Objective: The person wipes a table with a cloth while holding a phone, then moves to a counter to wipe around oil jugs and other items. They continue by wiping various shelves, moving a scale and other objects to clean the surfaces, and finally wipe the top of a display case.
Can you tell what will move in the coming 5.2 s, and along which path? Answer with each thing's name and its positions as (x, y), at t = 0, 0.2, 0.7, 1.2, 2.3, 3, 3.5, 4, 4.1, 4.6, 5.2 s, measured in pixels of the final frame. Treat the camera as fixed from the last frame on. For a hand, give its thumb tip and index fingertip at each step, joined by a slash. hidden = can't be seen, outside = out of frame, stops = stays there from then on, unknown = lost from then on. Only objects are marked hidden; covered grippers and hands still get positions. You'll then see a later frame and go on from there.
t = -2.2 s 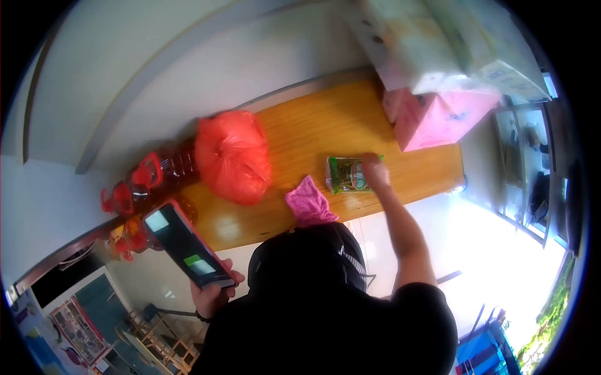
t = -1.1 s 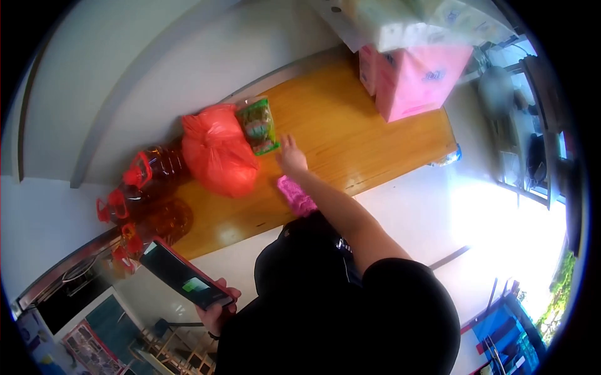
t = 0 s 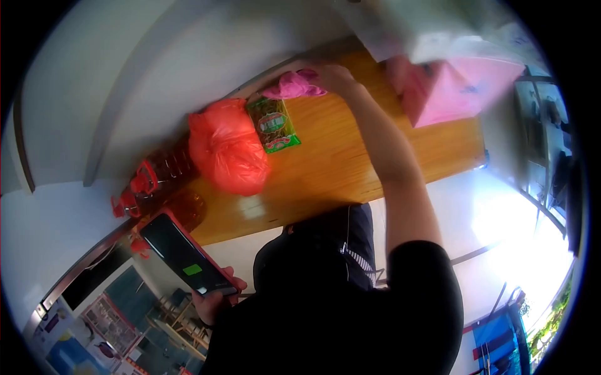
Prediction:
smartphone in red case: (186, 255) (191, 250) (185, 234) (191, 231) (211, 208) (216, 192) (204, 225) (232, 246) (243, 252) (244, 258) (459, 204)
pink cloth: (295, 86) (299, 87) (422, 212) (302, 184) (304, 142) (361, 66) (468, 179) (340, 176) (327, 197) (473, 201) (511, 141)
left hand: (218, 295)/(222, 271) (222, 288)/(221, 264) (213, 275)/(216, 249) (220, 277)/(222, 250) (234, 247)/(222, 209) (185, 219)/(231, 197) (169, 274)/(213, 220) (198, 287)/(243, 243) (204, 292)/(250, 250) (211, 290)/(253, 255) (452, 279)/(451, 213)
right hand: (311, 84)/(305, 71) (307, 104)/(300, 96) (418, 202)/(419, 200) (295, 197)/(290, 193) (330, 159)/(319, 151) (369, 90)/(370, 76) (463, 167)/(468, 157) (332, 196)/(330, 188) (347, 194)/(346, 187) (468, 188)/(470, 190) (488, 149)/(488, 140)

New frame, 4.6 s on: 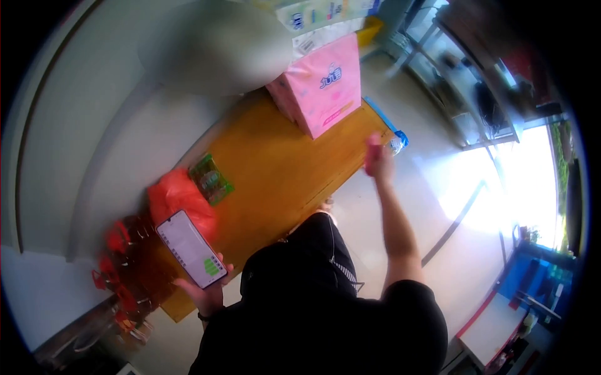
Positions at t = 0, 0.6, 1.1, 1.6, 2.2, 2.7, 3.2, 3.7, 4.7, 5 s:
smartphone in red case: (192, 249) (302, 133) (319, 115) (321, 154) (400, 165) (490, 109) (510, 105) (506, 68) (505, 64) (495, 57)
pink cloth: (373, 155) (385, 109) (324, 53) (396, 158) (437, 271) (477, 220) (484, 195) (515, 117) (498, 73) (502, 91)
left hand: (171, 281)/(199, 250) (283, 145)/(302, 142) (314, 112)/(328, 125) (309, 175)/(324, 161) (381, 176)/(401, 173) (490, 112)/(487, 118) (506, 85)/(506, 95) (500, 52)/(504, 62) (500, 52)/(498, 54) (491, 48)/(490, 49)
right hand: (370, 153)/(374, 154) (384, 122)/(380, 115) (324, 65)/(319, 64) (403, 170)/(400, 163) (446, 268)/(444, 270) (482, 238)/(479, 236) (487, 192)/(484, 193) (525, 127)/(523, 127) (490, 68)/(490, 64) (501, 101)/(497, 93)

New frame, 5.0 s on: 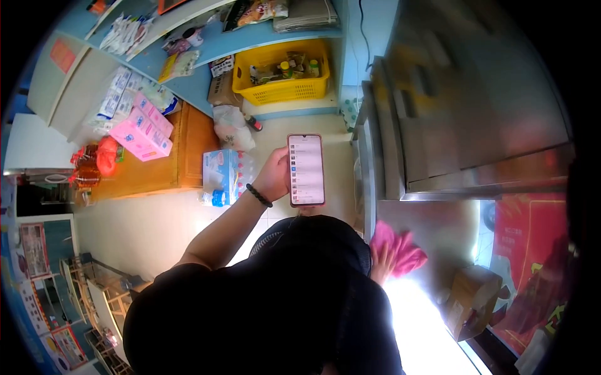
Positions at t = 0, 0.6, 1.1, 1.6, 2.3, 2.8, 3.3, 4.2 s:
smartphone in red case: (306, 170) (293, 155) (299, 160) (300, 160) (315, 186) (314, 177) (325, 166) (317, 172)
pink cloth: (396, 251) (396, 263) (397, 257) (396, 313) (449, 223) (466, 254) (434, 279) (388, 258)
left hand: (288, 148)/(311, 151) (286, 150)/(297, 137) (284, 142)/(303, 143) (284, 142)/(303, 140) (307, 159)/(321, 165) (313, 152)/(319, 157) (318, 137)/(332, 154) (317, 144)/(327, 158)
right hand: (369, 259)/(376, 246) (379, 260)/(389, 249) (384, 263)/(394, 252) (387, 304)/(399, 302) (441, 224)/(446, 216) (439, 247)/(451, 244) (419, 270)/(430, 263) (365, 257)/(371, 245)

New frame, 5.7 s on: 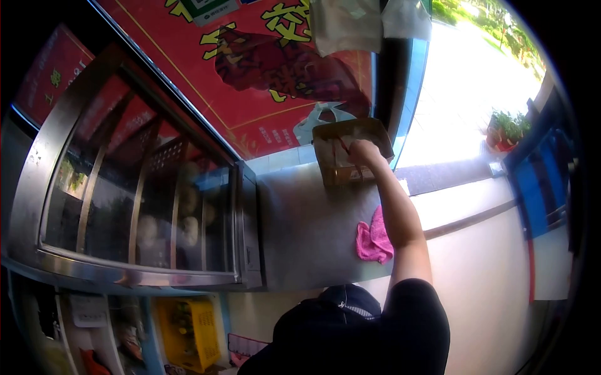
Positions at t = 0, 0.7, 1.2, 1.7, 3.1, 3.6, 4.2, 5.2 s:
smartphone in red case: (249, 350) (254, 369) outside hidden outside outside outside outside
pink cloth: (375, 239) (328, 261) (268, 183) (232, 270) (255, 333) (104, 371) hidden (107, 366)
left hand: (224, 348)/(236, 337) (233, 369)/(240, 357) outside unknown
right hand: (352, 158)/(354, 155) (337, 274)/(333, 259) (268, 182)/(267, 174) (244, 275)/(239, 260) (261, 303)/(255, 313) outside/(108, 370) (93, 348)/(93, 345) (122, 368)/(111, 357)

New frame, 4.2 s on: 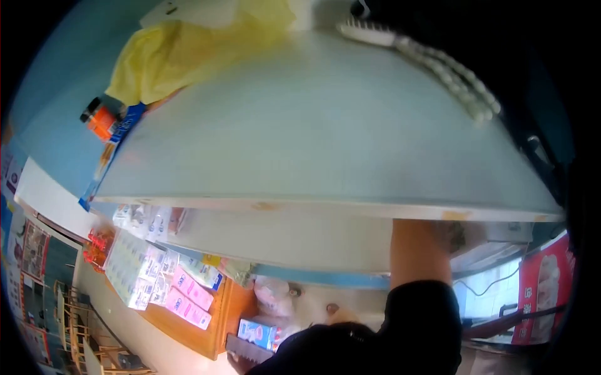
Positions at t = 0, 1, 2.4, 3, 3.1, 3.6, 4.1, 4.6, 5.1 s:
smartphone in red case: (249, 350) (212, 335) (204, 348) (213, 346) (212, 349) (208, 344) (207, 339) (204, 338) (211, 344)
pink cloth: hidden (363, 266) (255, 161) (284, 171) (309, 155) (334, 149) (301, 181) (253, 230) (237, 190)
orange digital scale: (249, 152) (249, 152) (249, 152) (249, 152) (260, 156) (294, 153) (379, 185) (344, 195) (344, 195)
left hand: (225, 351)/(239, 340) (194, 331)/(205, 323) (188, 348)/(196, 339) (197, 345)/(204, 337) (196, 349)/(204, 341) (190, 343)/(200, 335) (191, 336)/(199, 329) (187, 336)/(195, 329) (193, 346)/(202, 336)
right hand: (324, 120)/(326, 116) (327, 277)/(354, 254) (251, 190)/(248, 173) (294, 180)/(295, 175) (304, 152)/(310, 150) (320, 155)/(327, 148) (421, 220)/(419, 218) (246, 245)/(244, 221) (274, 119)/(279, 117)

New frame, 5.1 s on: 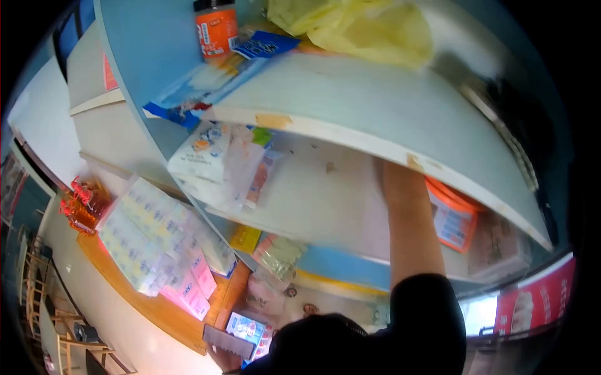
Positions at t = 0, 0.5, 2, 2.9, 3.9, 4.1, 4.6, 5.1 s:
smartphone in red case: (228, 342) (232, 343) hidden outside (212, 358) (207, 361) (209, 346) (224, 343)
pink cloth: (360, 179) (324, 153) (308, 155) (252, 211) (302, 146) (316, 141) (329, 157) (346, 178)
right hand: (365, 123)/(367, 123) (329, 157)/(331, 155) (279, 171)/(281, 161) (218, 229)/(203, 213) (294, 157)/(286, 151) (340, 137)/(341, 126) (348, 129)/(352, 122) (327, 199)/(328, 193)

